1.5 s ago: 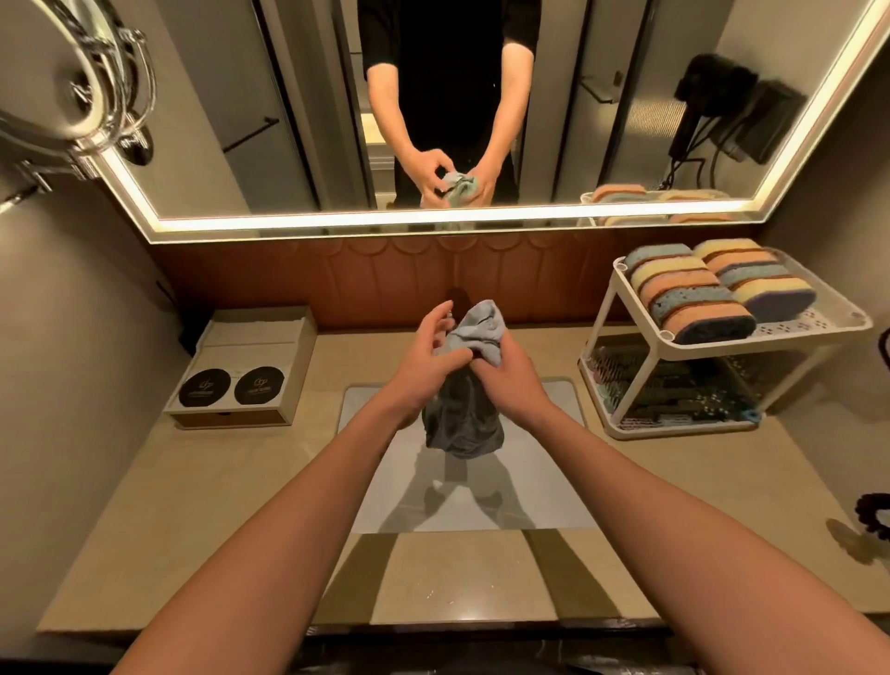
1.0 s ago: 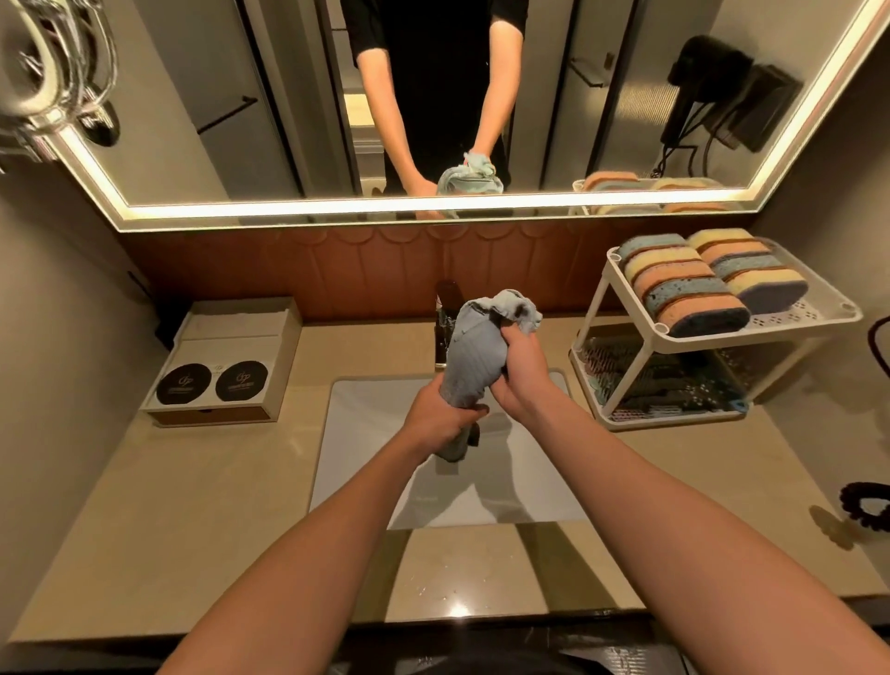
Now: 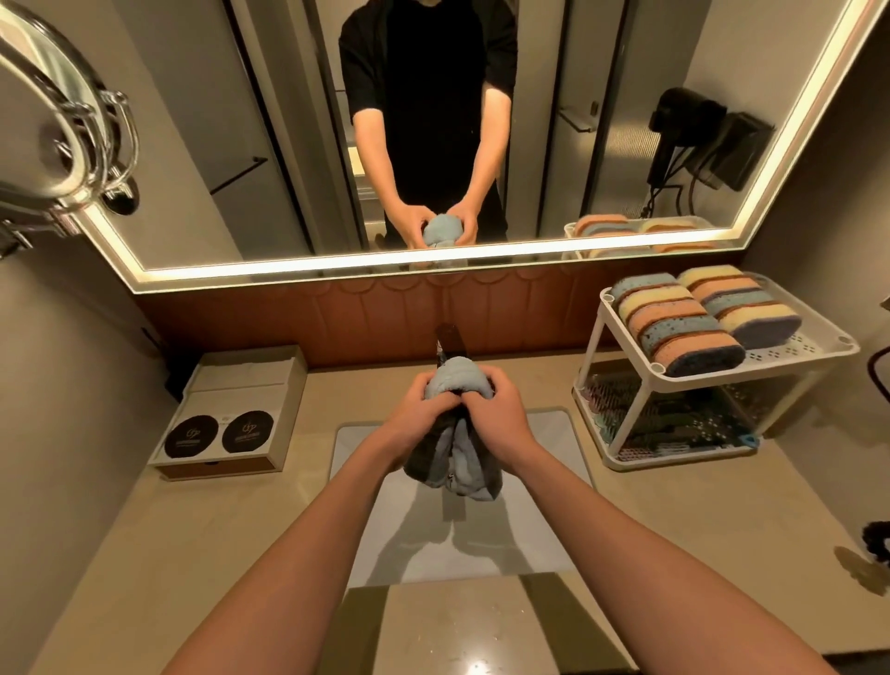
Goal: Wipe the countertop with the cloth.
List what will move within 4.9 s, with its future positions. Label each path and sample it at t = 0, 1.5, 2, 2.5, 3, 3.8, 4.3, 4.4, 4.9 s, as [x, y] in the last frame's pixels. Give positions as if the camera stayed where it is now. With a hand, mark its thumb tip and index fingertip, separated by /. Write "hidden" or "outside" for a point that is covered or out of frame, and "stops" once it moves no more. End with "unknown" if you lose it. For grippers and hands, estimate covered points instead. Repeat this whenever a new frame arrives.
blue-gray cloth: [458, 429] [457, 413] [471, 410] [446, 427] [450, 428] [438, 450] [462, 432] [462, 435] [462, 426]
left hand: [463, 396]/[453, 380] [473, 423]/[475, 402] [471, 440]/[466, 402] [461, 438]/[457, 433] [467, 468]/[447, 413] [451, 458]/[445, 450] [482, 469]/[474, 442] [465, 458]/[466, 434] [448, 428]/[451, 408]
right hand: [467, 397]/[465, 376] [496, 414]/[474, 342] [477, 419]/[483, 392] [473, 444]/[472, 375] [472, 434]/[466, 403] [474, 454]/[468, 393] [469, 439]/[472, 413] [468, 442]/[472, 415] [467, 443]/[467, 427]

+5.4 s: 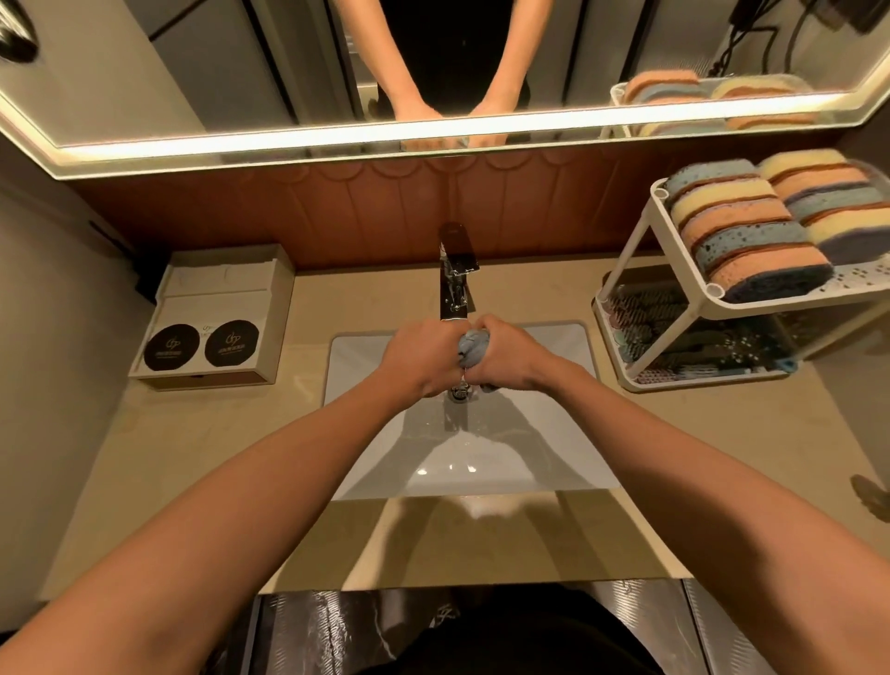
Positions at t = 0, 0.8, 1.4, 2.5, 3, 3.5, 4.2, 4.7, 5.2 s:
blue-gray cloth: [473, 348] [479, 363] [480, 359] [469, 371] [471, 359] [478, 364] [474, 365] [468, 355] [452, 347]
left hand: [460, 357]/[462, 342] [462, 383]/[468, 362] [461, 355]/[469, 337] [471, 398]/[467, 366] [453, 354]/[461, 337] [453, 365]/[459, 357] [460, 382]/[459, 367] [461, 381]/[459, 356] [482, 358]/[485, 337]
right hand: [467, 379]/[473, 351] [481, 380]/[486, 364] [480, 389]/[488, 383] [479, 377]/[474, 354] [486, 375]/[483, 366] [484, 393]/[488, 377] [483, 374]/[483, 362] [483, 379]/[477, 353] [459, 317]/[448, 324]

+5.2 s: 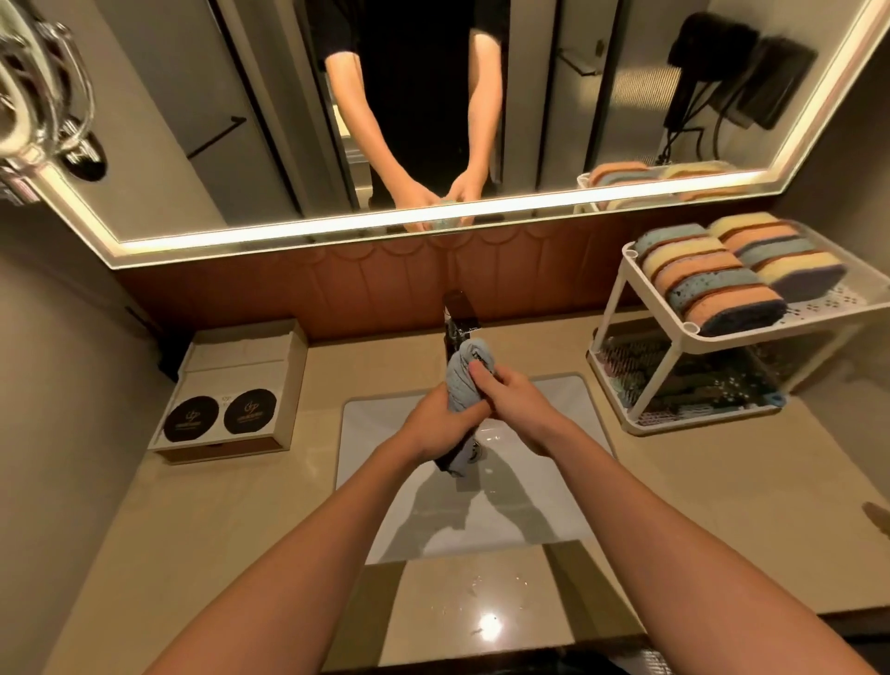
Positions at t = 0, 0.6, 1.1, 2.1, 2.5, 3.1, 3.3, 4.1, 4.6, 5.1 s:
blue-gray cloth: [466, 392] [464, 376] [447, 370] [460, 394] [470, 396] [457, 409] [459, 406] [445, 398] [428, 438] [460, 429]
left hand: [495, 400]/[495, 382] [478, 379]/[460, 373] [418, 379]/[422, 355] [395, 339]/[431, 340] [354, 377]/[405, 374] [465, 359]/[479, 367] [447, 368]/[478, 375] [395, 338]/[450, 361] [428, 330]/[450, 357] [452, 409]/[429, 365]
right hand: [471, 364]/[460, 373] [481, 343]/[481, 367] [487, 344]/[473, 352] [483, 359]/[470, 364] [490, 354]/[469, 372] [460, 354]/[445, 360] [459, 355]/[446, 355] [453, 379]/[440, 365] [431, 393]/[431, 340] [467, 314]/[472, 356]

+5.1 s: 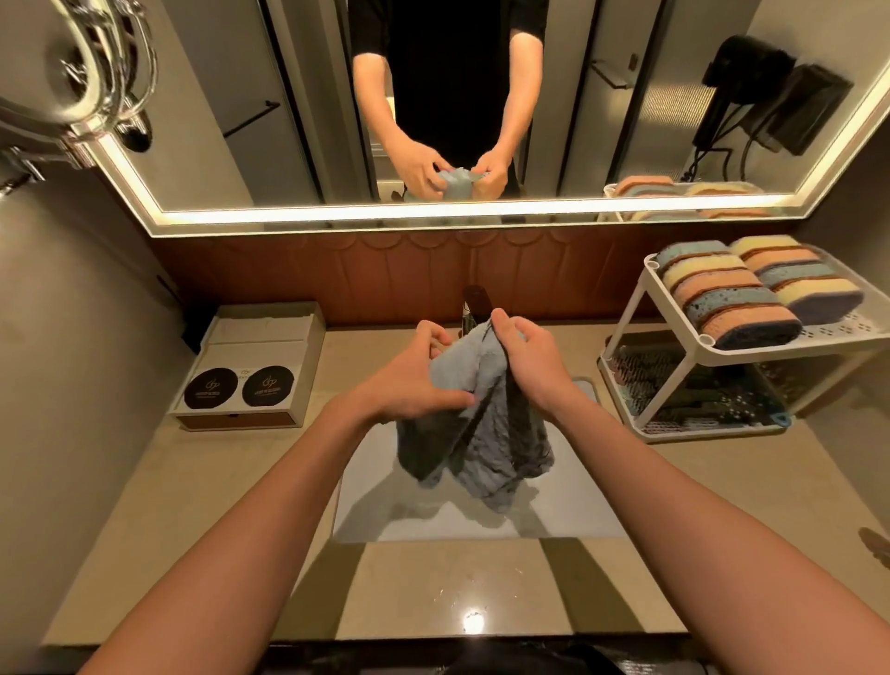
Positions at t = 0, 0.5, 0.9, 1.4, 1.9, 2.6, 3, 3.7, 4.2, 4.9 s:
blue-gray cloth: [477, 416] [467, 392] [445, 414] [491, 398] [476, 397] [482, 440] [497, 432] [505, 442] [507, 410] [505, 409]
left hand: [471, 396]/[451, 353] [472, 315]/[483, 328] [473, 362]/[458, 371] [434, 380]/[434, 389] [413, 339]/[396, 377] [463, 349]/[471, 367] [465, 373]/[483, 381] [457, 397]/[454, 388] [432, 364]/[442, 370] [456, 416]/[467, 382]
right hand: [494, 307]/[493, 348] [499, 348]/[500, 301] [478, 336]/[468, 335] [543, 300]/[525, 315] [583, 311]/[573, 331] [492, 368]/[477, 363] [491, 387]/[476, 371] [514, 368]/[495, 372] [530, 353]/[515, 362] [536, 329]/[507, 336]

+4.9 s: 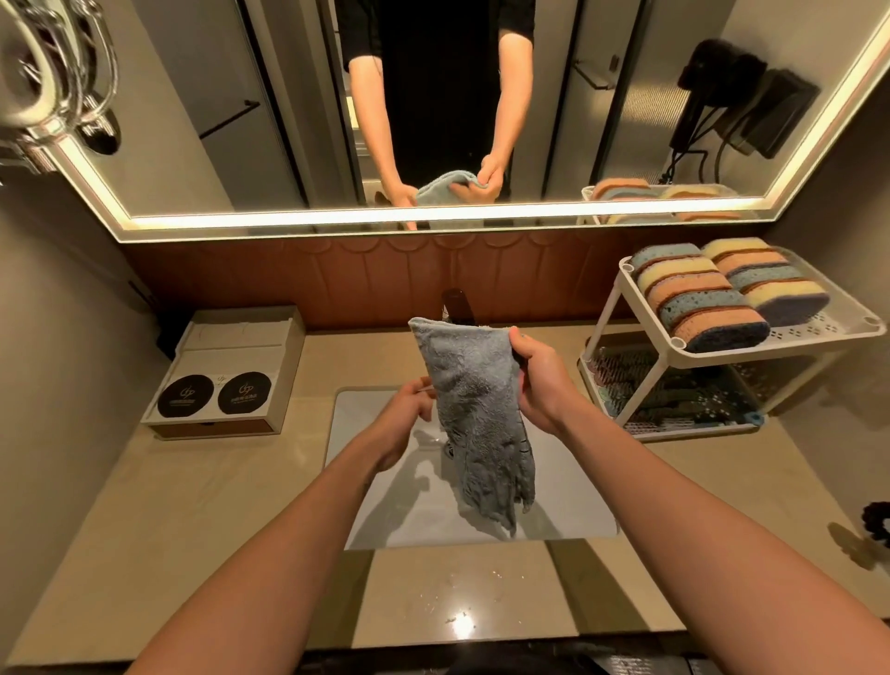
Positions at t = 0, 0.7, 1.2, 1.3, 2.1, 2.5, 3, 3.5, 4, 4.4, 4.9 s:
blue-gray cloth: [480, 415] [468, 410] [465, 436] [463, 433] [450, 420] [461, 432] [451, 417] [448, 408] [486, 420] [605, 478] [776, 539]
left hand: [430, 422]/[443, 387] [459, 379]/[463, 381] [433, 387]/[424, 394] [435, 394]/[415, 393] [419, 370]/[391, 368] [459, 376]/[487, 400] [438, 403]/[460, 385] [426, 374]/[449, 370] [455, 372]/[455, 372] [581, 418]/[584, 413] [752, 472]/[749, 480]
right hand: [509, 334]/[481, 341] [530, 355]/[482, 382] [490, 399]/[510, 377] [495, 396]/[503, 370] [458, 388]/[461, 394] [453, 399]/[443, 408] [472, 360]/[472, 366] [474, 342]/[484, 351] [514, 372]/[535, 368] [658, 440]/[680, 436] [834, 496]/[850, 493]

